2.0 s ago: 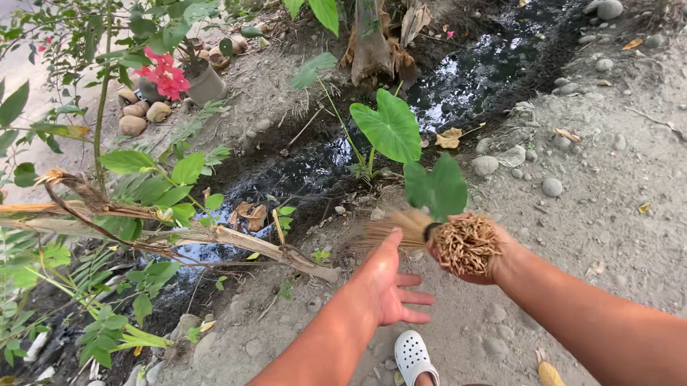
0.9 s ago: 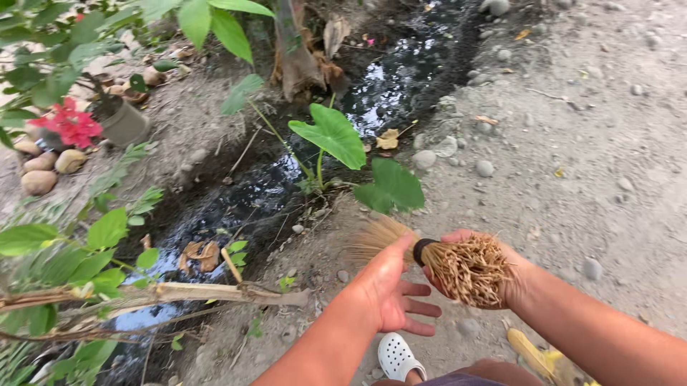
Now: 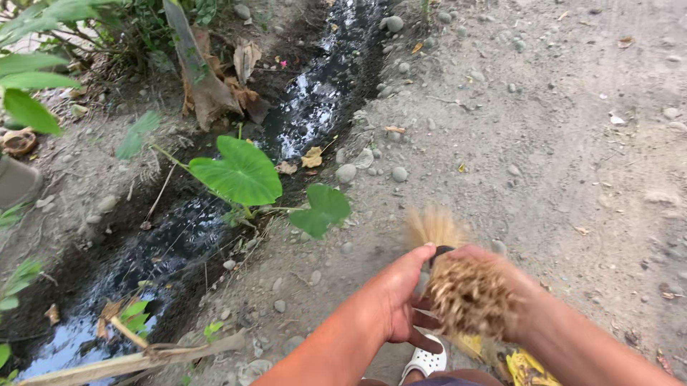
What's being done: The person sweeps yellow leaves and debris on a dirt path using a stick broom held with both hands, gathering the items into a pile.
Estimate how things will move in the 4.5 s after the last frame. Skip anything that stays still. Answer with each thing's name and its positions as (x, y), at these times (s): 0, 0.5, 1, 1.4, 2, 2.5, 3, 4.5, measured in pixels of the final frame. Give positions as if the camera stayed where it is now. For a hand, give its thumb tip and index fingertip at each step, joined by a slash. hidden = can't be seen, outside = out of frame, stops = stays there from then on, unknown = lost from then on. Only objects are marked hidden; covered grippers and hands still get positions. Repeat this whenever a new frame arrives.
stick broom with black band: (456, 273) (490, 241) (382, 184) (377, 152) (359, 98) (392, 109) (398, 90) (309, 77)
left hand: (432, 247)/(436, 274) (451, 218)/(435, 244) (373, 156)/(396, 175) (356, 135)/(367, 160) (345, 102)/(363, 134) (347, 118)/(362, 143) (353, 97)/(362, 126) (261, 102)/(272, 127)
right hand: (453, 253)/(442, 268) (497, 217)/(482, 224) (384, 159)/(375, 171) (380, 120)/(360, 127) (364, 71)/(345, 80) (394, 89)/(377, 93) (413, 77)/(400, 80) (311, 65)/(299, 66)

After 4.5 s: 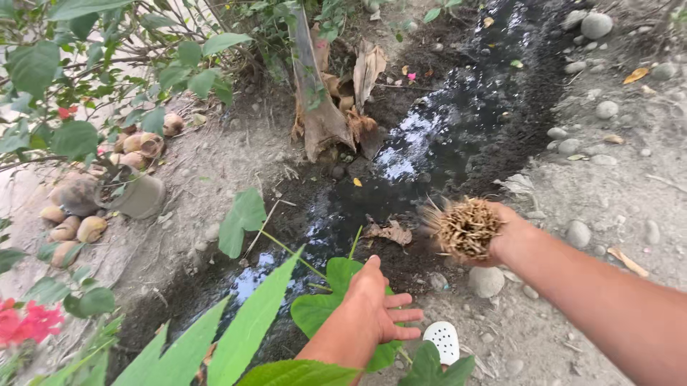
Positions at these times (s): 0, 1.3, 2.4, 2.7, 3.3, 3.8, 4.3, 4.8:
stick broom with black band: (462, 227) outside outside outside outside outside outside hidden
left hand: (373, 259)/(383, 283) (526, 293)/(514, 318) outside outside outside outside outside unknown
right hand: (466, 202)/(445, 205) outside outside outside unknown

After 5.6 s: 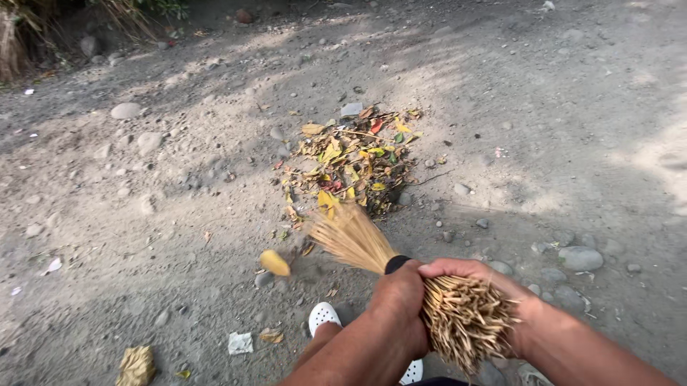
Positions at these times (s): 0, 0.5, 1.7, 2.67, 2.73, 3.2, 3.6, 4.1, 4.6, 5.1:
stick broom with black band: (419, 281) (369, 222) (388, 194) (423, 135) (430, 132) (420, 127) (422, 114) (372, 112) (386, 113) (407, 92)
pile of yellow leaves and debris: (349, 166) (349, 166) (334, 146) (358, 121) (350, 122) (349, 124) (322, 128) (349, 125) (317, 145) (307, 138)
left hand: (416, 262)/(438, 269) (371, 207)/(391, 212) (385, 181)/(403, 183) (431, 132)/(446, 139) (438, 129)/(453, 137) (408, 116)/(421, 125) (427, 108)/(444, 114) (373, 111)/(384, 119) (367, 106)/(383, 109) (415, 88)/(431, 86)
right hand: (426, 269)/(418, 285) (366, 202)/(357, 216) (372, 168)/(367, 177) (442, 118)/(436, 127) (453, 115)/(448, 122) (411, 104)/(407, 115) (432, 102)/(432, 108) (381, 102)/(377, 112) (373, 97)/(372, 104) (422, 78)/(409, 89)

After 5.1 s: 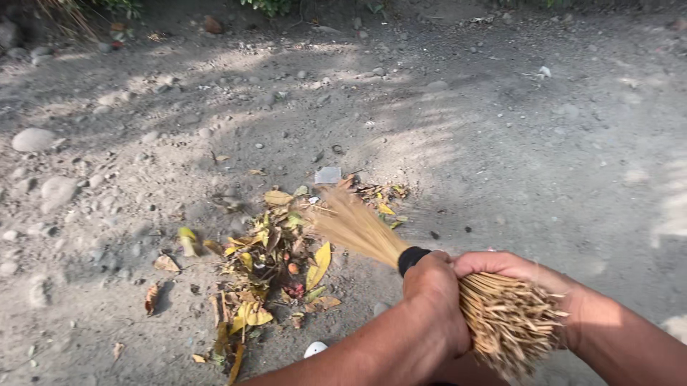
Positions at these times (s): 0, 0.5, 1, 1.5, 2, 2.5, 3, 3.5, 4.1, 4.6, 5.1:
stick broom with black band: (429, 272) (429, 256) (456, 256) (503, 222) (459, 203) (460, 190) (448, 187) (419, 175) (354, 168) (385, 170) (399, 131)
pile of yellow leaves and debris: (279, 252) (307, 238) (323, 235) (354, 227) (360, 215) (346, 202) (306, 208) (311, 207) (298, 216) (303, 224) (353, 197)
left hand: (438, 256)/(462, 259) (439, 244)/(464, 254) (436, 238)/(462, 242) (497, 205)/(516, 209) (468, 195)/(476, 201) (443, 170)/(462, 176) (438, 172)/(459, 177) (434, 159)/(447, 167) (359, 152)/(370, 160) (362, 158)/(382, 156) (376, 123)/(390, 121)
right hand: (457, 271)/(436, 285) (453, 252)/(451, 265) (443, 233)/(440, 245) (508, 205)/(502, 225) (486, 192)/(488, 205) (451, 174)/(449, 188) (441, 174)/(436, 186) (437, 164)/(435, 178) (369, 153)/(369, 170) (370, 157)/(372, 163) (392, 119)/(396, 123)

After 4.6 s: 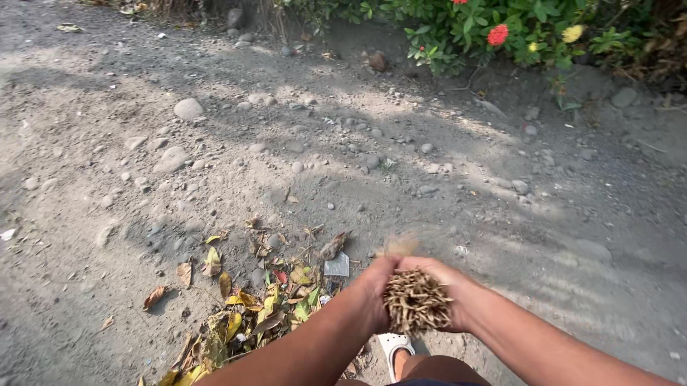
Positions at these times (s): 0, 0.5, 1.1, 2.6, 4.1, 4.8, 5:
stick broom with black band: (413, 292) (459, 259) (414, 257) (395, 209) (392, 261) (392, 338) (357, 335)
pile of yellow leaves and debris: (263, 306) (308, 330) (345, 383) (344, 303) (327, 288) (307, 306) (298, 324)
left hand: (402, 254)/(426, 268) (441, 227)/(463, 234) (413, 230)/(413, 246) (400, 191)/(416, 189) (364, 234)/(377, 230) (350, 310)/(370, 296) (339, 312)/(355, 300)
right hand: (401, 267)/(397, 277) (454, 242)/(455, 252) (421, 243)/(419, 264) (400, 211)/(413, 228) (370, 261)/(388, 285) (366, 339)/(397, 363) (341, 328)/(359, 354)

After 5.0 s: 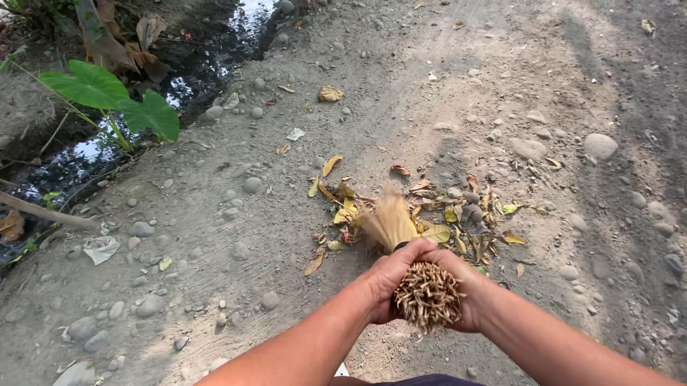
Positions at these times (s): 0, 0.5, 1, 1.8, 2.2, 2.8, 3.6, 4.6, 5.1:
stick broom with black band: (413, 266) (365, 279) (385, 238) (429, 180) (408, 192) (378, 168) (310, 137) (277, 127) (278, 108)
pile of yellow leaves and debris: (419, 218) (401, 217) (397, 206) (435, 165) (443, 153) (429, 138) (429, 190) stops
left hand: (433, 243)/(442, 265) (403, 251)/(405, 271) (407, 231)/(409, 252) (443, 170)/(449, 191) (419, 156)/(429, 175) (404, 141)/(405, 159) (325, 112)/(332, 128) (282, 95)/(290, 112) (293, 82)/(299, 96)
right hand: (417, 255)/(398, 271) (385, 266)/(363, 284) (396, 246)/(378, 262) (428, 193)/(414, 206) (403, 172)/(386, 187) (393, 160)/(376, 173) (312, 124)/(295, 132) (281, 119)/(267, 127) (285, 101)/(272, 108)

